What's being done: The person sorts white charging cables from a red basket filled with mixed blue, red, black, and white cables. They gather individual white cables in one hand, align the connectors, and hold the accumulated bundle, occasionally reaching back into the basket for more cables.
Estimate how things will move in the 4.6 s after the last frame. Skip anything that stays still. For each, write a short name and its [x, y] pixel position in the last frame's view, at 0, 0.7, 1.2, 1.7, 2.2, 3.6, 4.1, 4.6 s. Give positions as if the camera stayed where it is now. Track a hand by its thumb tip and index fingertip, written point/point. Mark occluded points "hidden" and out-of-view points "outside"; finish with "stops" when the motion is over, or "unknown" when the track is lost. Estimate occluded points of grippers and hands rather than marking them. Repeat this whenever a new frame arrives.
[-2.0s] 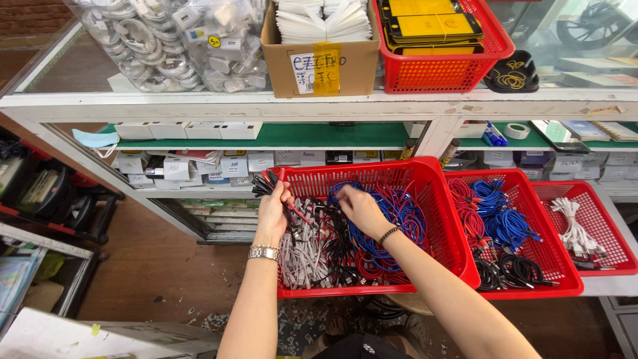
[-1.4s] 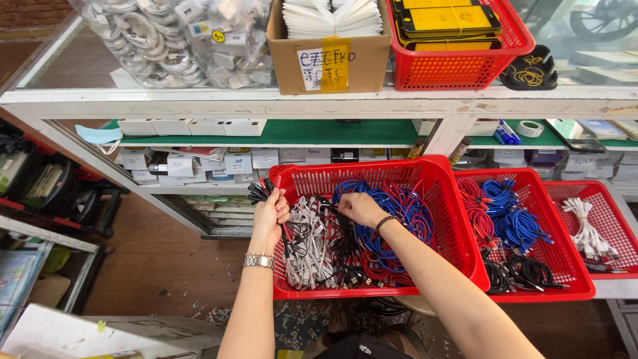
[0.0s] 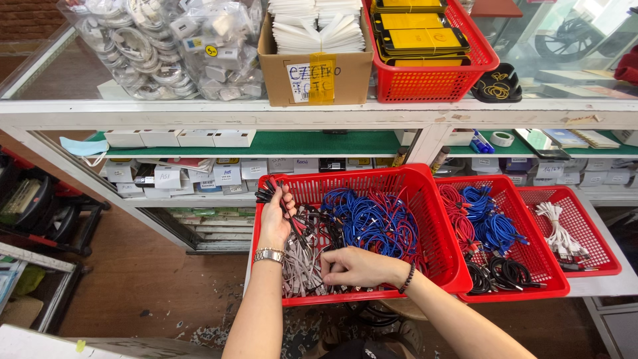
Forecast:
bundle of short black and red cables: [282, 202] [231, 198] [301, 205] [318, 204] [354, 203] [421, 185] [428, 176] [433, 184]
left hand: [279, 185]/[289, 188] [221, 179]/[233, 184] [309, 190]/[319, 204] [324, 197]/[324, 213] [357, 202]/[360, 213] [427, 177]/[428, 187] [429, 166]/[435, 175] [433, 175]/[440, 182]
right hand: [325, 280]/[332, 278] [376, 215]/[369, 216] [315, 201]/[315, 194] [320, 194]/[311, 191] [355, 190]/[351, 173] [451, 98]/[455, 96] [467, 108]/[463, 110] [462, 82]/[463, 83]

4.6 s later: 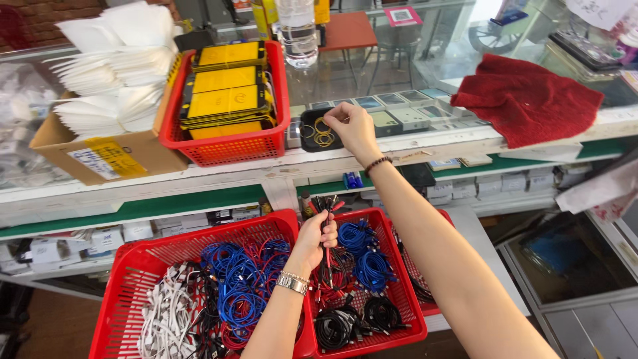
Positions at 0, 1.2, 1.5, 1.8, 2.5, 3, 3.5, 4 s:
bundle of short black and red cables: [325, 220] [341, 221] [346, 223] [346, 221] [343, 216] [359, 227] [367, 232] [372, 228]
yellow rubber band: [322, 124] hidden hidden hidden [366, 225] [370, 221] [374, 216] hidden
left hand: [325, 210]/[331, 218] [351, 221]/[348, 230] [352, 231]/[345, 226] [345, 222]/[338, 219] [348, 208]/[350, 213] [361, 237]/[359, 242] [362, 243]/[357, 241] [374, 235]/[362, 223]
right hand: [327, 119]/[330, 119] [380, 209]/[374, 190] [351, 229]/[349, 211] [352, 228]/[349, 235] [416, 219]/[405, 222] [385, 217]/[367, 206] [370, 223]/[366, 204] [374, 230]/[373, 210]

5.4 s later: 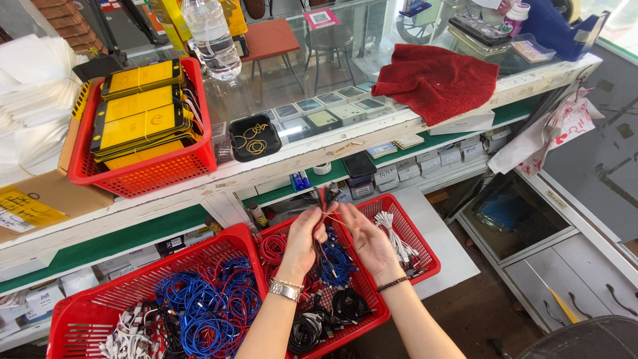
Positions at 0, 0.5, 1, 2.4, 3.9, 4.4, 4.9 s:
bundle of short black and red cables: [322, 217] [342, 237] [361, 219] [369, 238] stops
yellow rubber band: [331, 215] [345, 218] [360, 220] hidden hidden hidden hidden
bunch of short white cables: hidden hidden hidden hidden [151, 329] [160, 316] [139, 330]
left hand: [318, 211]/[324, 206] [339, 240]/[341, 236] [357, 240]/[350, 222] [345, 240]/[343, 240] [142, 329]/[144, 320] [154, 315]/[175, 312] [137, 323]/[151, 315]
right hand: [361, 220]/[351, 206] [348, 215]/[337, 207] [369, 218]/[369, 214] [363, 261]/[371, 243] [176, 321]/[170, 321] [172, 325]/[169, 322] [181, 344]/[195, 339]

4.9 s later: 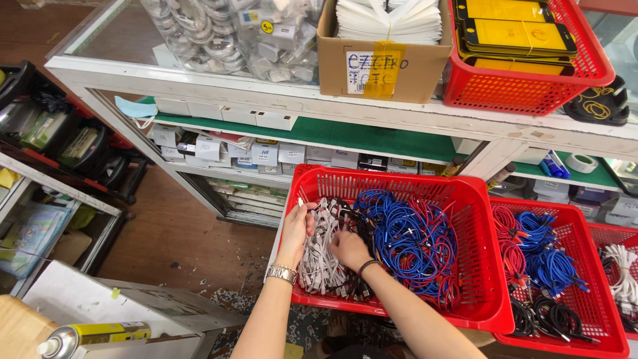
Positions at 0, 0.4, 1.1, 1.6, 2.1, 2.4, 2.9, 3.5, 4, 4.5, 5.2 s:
bunch of short white cables: [303, 212] [318, 229] [330, 229] [298, 210] [293, 205] [290, 204] [302, 222] [314, 215] [297, 217] [300, 218] [314, 210]
left hand: [303, 206]/[314, 206] [311, 211]/[327, 215] [323, 209]/[337, 215] [293, 196]/[312, 202] [292, 195]/[305, 196] [289, 190]/[301, 190] [300, 206]/[312, 206] [306, 200]/[324, 198] [293, 200]/[304, 204] [300, 203]/[309, 207] [311, 191]/[319, 195]
right hand: [325, 242]/[334, 245] [332, 214]/[335, 219] [334, 218]/[329, 209] [310, 263]/[333, 252] [328, 246]/[336, 245] [329, 224]/[317, 214] [318, 226]/[330, 223] [321, 220]/[326, 219] [334, 217]/[335, 221] [333, 200]/[333, 202] [326, 214]/[330, 211]

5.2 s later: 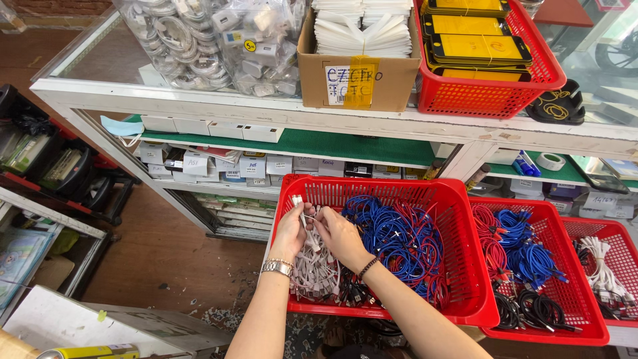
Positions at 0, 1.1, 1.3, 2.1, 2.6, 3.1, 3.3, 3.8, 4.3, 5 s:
bunch of short white cables: [304, 219] [301, 229] [293, 230] [286, 226] [307, 227] [287, 224] [289, 225] [299, 226] [285, 224] [306, 225]
left hand: [301, 201]/[309, 205] [300, 214]/[309, 218] [294, 217]/[303, 219] [281, 217]/[289, 223] [302, 212]/[316, 212] [279, 210]/[288, 215] [285, 213]/[292, 219] [293, 210]/[307, 213] [279, 208]/[287, 214] [304, 208]/[319, 213]
right hand: [316, 223]/[320, 219] [320, 239]/[329, 237] [322, 221]/[327, 219] [314, 236]/[323, 233] [313, 215]/[316, 220] [316, 215]/[318, 223] [308, 226]/[319, 225] [310, 220]/[313, 222] [312, 233]/[314, 226] [321, 226]/[319, 223]

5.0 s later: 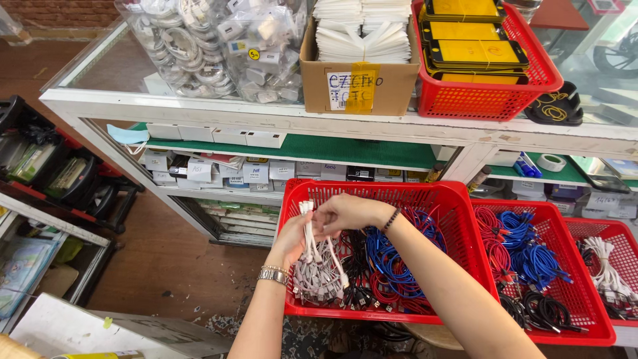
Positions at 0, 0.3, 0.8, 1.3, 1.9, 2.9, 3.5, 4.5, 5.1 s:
bunch of short white cables: [309, 229] [309, 234] [296, 235] [309, 231] [292, 228] [314, 225] [312, 243] [303, 240] [299, 231]
left hand: [307, 212]/[322, 217] [306, 212]/[316, 222] [293, 218]/[298, 226] [304, 212]/[312, 218] [289, 212]/[294, 214] [313, 213]/[321, 216] [316, 222]/[321, 227] [304, 219]/[308, 221] [296, 212]/[303, 214]
right hand: [325, 230]/[322, 227] [310, 207]/[309, 198] [323, 239]/[330, 238] [316, 250]/[316, 237] [319, 239]/[318, 234] [316, 245]/[318, 239] [302, 210]/[293, 215] [322, 211]/[322, 200] [310, 238]/[311, 218]

